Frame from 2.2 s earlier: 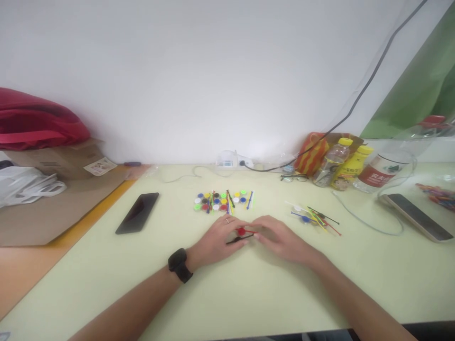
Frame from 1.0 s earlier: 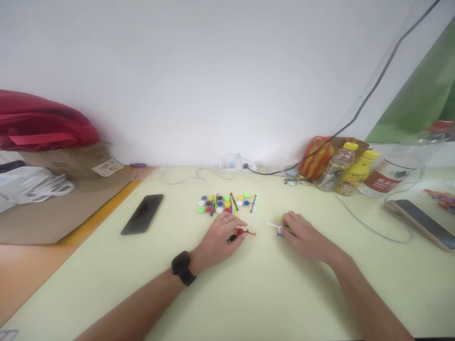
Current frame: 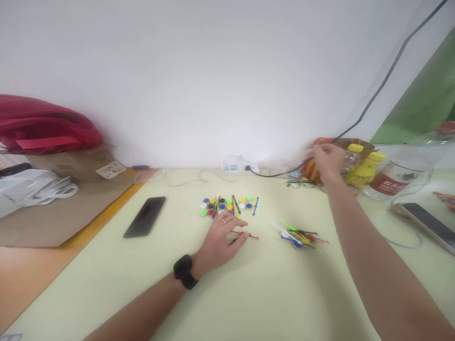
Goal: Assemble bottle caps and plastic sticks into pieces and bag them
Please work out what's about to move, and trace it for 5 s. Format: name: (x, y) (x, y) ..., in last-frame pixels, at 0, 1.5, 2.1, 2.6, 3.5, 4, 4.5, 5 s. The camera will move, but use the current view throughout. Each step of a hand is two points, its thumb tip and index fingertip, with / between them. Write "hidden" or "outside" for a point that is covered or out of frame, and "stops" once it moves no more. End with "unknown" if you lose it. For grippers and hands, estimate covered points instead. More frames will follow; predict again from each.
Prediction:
clear plastic zip bag: hidden (255, 177) (254, 192) (259, 182) (245, 193) (244, 194) (239, 195) (239, 190)
white cap-and-stick piece: (284, 233) (284, 233) (284, 233) (284, 233) (284, 233) (284, 233) (285, 232) (277, 212)
left hand: (245, 233)/(247, 228) (224, 167)/(227, 160) (233, 192)/(230, 195) (232, 178)/(227, 185) (241, 203)/(249, 178) (247, 220)/(262, 184) (240, 214)/(249, 185) (238, 204)/(249, 182)

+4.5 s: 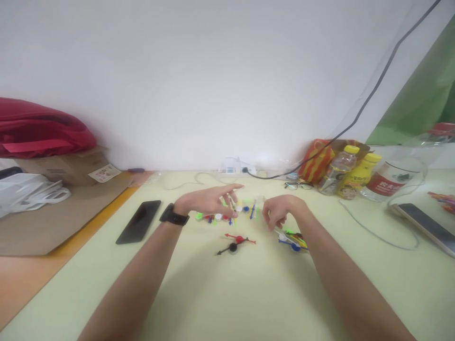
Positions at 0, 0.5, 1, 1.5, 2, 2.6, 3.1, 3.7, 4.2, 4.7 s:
clear plastic zip bag: (235, 199) (234, 194) (240, 196) (247, 200) stops
white cap-and-stick piece: (282, 236) (273, 215) (268, 160) (262, 191) (239, 218) (236, 218) stops
green cap-and-stick piece: (289, 234) (289, 234) (289, 234) (289, 234) (289, 234) (282, 199) (279, 180) (249, 204) (253, 205) (253, 205)
left hand: (236, 217)/(245, 188) (233, 208)/(245, 185) (230, 198)/(251, 193) (244, 197)/(263, 202) (246, 199)/(261, 201) (245, 200)/(259, 202) (242, 199)/(258, 203) (244, 199)/(259, 197) stops
right hand: (271, 235)/(272, 227) (276, 203)/(279, 204) (290, 158)/(291, 158) (278, 184)/(276, 185) (282, 212)/(284, 210) (284, 195)/(285, 195) (294, 176)/(293, 175) (263, 193)/(259, 196) (290, 235)/(285, 228) (288, 225)/(283, 222)

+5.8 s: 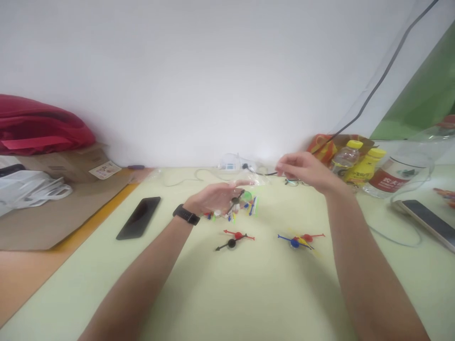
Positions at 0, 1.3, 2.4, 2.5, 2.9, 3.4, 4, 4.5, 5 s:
clear plastic zip bag: (242, 193) (242, 194) (242, 194) (242, 193) (242, 195) (241, 195) (245, 193) (252, 186) (249, 175)
black cap-and-stick piece: (235, 199) (237, 203) (241, 204) (241, 204) (238, 200) (246, 194) hidden hidden hidden
yellow cap-and-stick piece: (301, 241) (256, 177) (236, 199) (236, 199) (237, 200) (240, 199) (241, 198) hidden hidden
blue cap-and-stick piece: (294, 242) (294, 242) (294, 235) (294, 225) (301, 145) (254, 172) (267, 167) (264, 177) (250, 177)
red cap-and-stick piece: (307, 238) (307, 238) (302, 236) (299, 227) (288, 153) (246, 179) (252, 187) (258, 189) (252, 175)
left hand: (235, 187)/(253, 183) (237, 190)/(255, 186) (235, 187)/(252, 186) (235, 187)/(253, 186) (236, 189)/(254, 186) (236, 189)/(254, 185) (242, 193)/(260, 183) (257, 206)/(264, 180) (251, 192)/(247, 160)
right hand: (276, 170)/(277, 176) (274, 172)/(271, 172) (292, 237)/(298, 235) (290, 226)/(297, 226) (303, 145)/(304, 148) (258, 169)/(261, 170) (271, 162)/(269, 162) (266, 171)/(268, 172) (265, 180)/(265, 180)

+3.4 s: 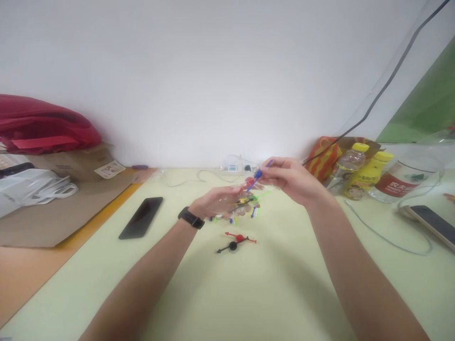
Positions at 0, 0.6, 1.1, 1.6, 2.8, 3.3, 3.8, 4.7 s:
clear plastic zip bag: (244, 197) (248, 195) (255, 188) (253, 177) (273, 192) (265, 181) (263, 184) (267, 191)
green cap-and-stick piece: (252, 199) (255, 200) hidden hidden (270, 197) (255, 189) (256, 188) (261, 198)
black cap-and-stick piece: (249, 196) hidden hidden hidden (286, 206) hidden hidden hidden
yellow cap-and-stick piece: (242, 201) (244, 201) hidden hidden (279, 210) hidden hidden hidden
blue cap-and-stick piece: (258, 174) (272, 169) (268, 179) (254, 180) (278, 205) (265, 193) (266, 192) (270, 205)
red cap-and-stick piece: (250, 182) (256, 189) (262, 192) (256, 178) (275, 208) (262, 189) (260, 193) (270, 199)
left hand: (239, 191)/(257, 187) (245, 195)/(263, 186) (260, 209)/(267, 182) (254, 195)/(250, 162) (276, 224)/(276, 202) (269, 199)/(269, 187) (270, 203)/(267, 193) (270, 207)/(270, 192)
right hand: (262, 171)/(265, 172) (275, 165)/(272, 164) (269, 173)/(272, 175) (269, 183)/(269, 183) (284, 169)/(283, 179) (268, 182)/(265, 174) (269, 167)/(267, 175) (274, 176)/(274, 182)

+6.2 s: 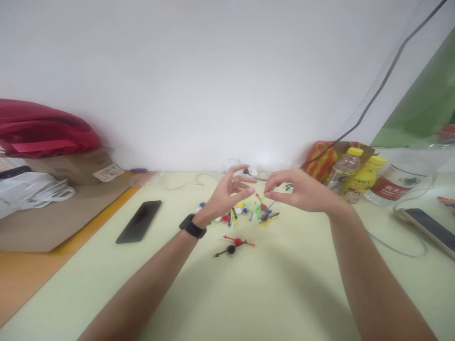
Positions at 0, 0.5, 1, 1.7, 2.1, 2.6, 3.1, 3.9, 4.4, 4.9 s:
clear plastic zip bag: (262, 206) (263, 205) (260, 203) (254, 194) (251, 194) (250, 194) (248, 191) stops
green cap-and-stick piece: (257, 210) (256, 211) (253, 210) (248, 201) (246, 200) (243, 201) (241, 199) (241, 198) (241, 193) (240, 194)
yellow cap-and-stick piece: (265, 223) (267, 221) (262, 216) (251, 213) (251, 209) (249, 214) (246, 210) (245, 209) (244, 202) (243, 205)
blue cap-and-stick piece: (264, 216) (266, 215) (260, 212) (253, 206) (253, 203) (248, 206) (246, 204) (245, 203) (245, 198) (245, 199)
red cap-and-stick piece: (263, 207) (264, 207) (260, 204) (256, 199) (254, 198) (252, 201) (248, 199) (247, 198) (247, 192) (248, 193)
left hand: (255, 192)/(251, 169) (261, 204)/(262, 189) (261, 206)/(264, 194) (250, 185)/(244, 161) (242, 184)/(239, 185) (238, 181)/(238, 179) (239, 183)/(237, 176) (234, 183)/(237, 182) (237, 180)/(236, 183) (234, 178)/(236, 177)
right hand: (267, 195)/(266, 199) (265, 194)/(265, 198) (265, 193)/(265, 197) (266, 181)/(266, 176) (260, 180)/(257, 176) (263, 178)/(261, 176) (257, 182)/(255, 174) (261, 182)/(260, 181) (256, 179)/(256, 178) (262, 177)/(259, 176)

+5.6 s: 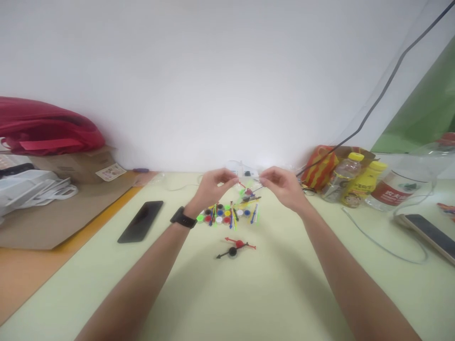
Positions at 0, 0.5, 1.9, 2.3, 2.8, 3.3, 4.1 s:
clear plastic zip bag: (249, 190) (250, 190) (253, 203) (252, 208) (253, 206) (254, 207) (263, 220)
green cap-and-stick piece: (242, 192) (243, 192) (249, 203) (245, 209) (249, 205) (250, 207) (256, 220)
yellow cap-and-stick piece: (245, 204) (246, 204) (252, 215) (250, 221) (254, 215) (255, 219) (265, 231)
blue cap-and-stick piece: (246, 198) (248, 198) (253, 209) (250, 215) (255, 211) (255, 214) (262, 225)
red cap-and-stick piece: (249, 192) (251, 192) (256, 204) (253, 209) (257, 205) (259, 209) (266, 219)
left hand: (239, 181)/(238, 181) (237, 182)/(240, 179) (249, 192)/(240, 196) (254, 198)/(251, 203) (248, 194)/(243, 201) (248, 196)/(241, 203) (258, 207)/(254, 213)
right hand: (260, 180)/(260, 180) (264, 180)/(264, 177) (257, 194)/(268, 199) (257, 199)/(263, 204) (263, 199)/(278, 202) (262, 197)/(265, 202) (269, 206)/(275, 208)

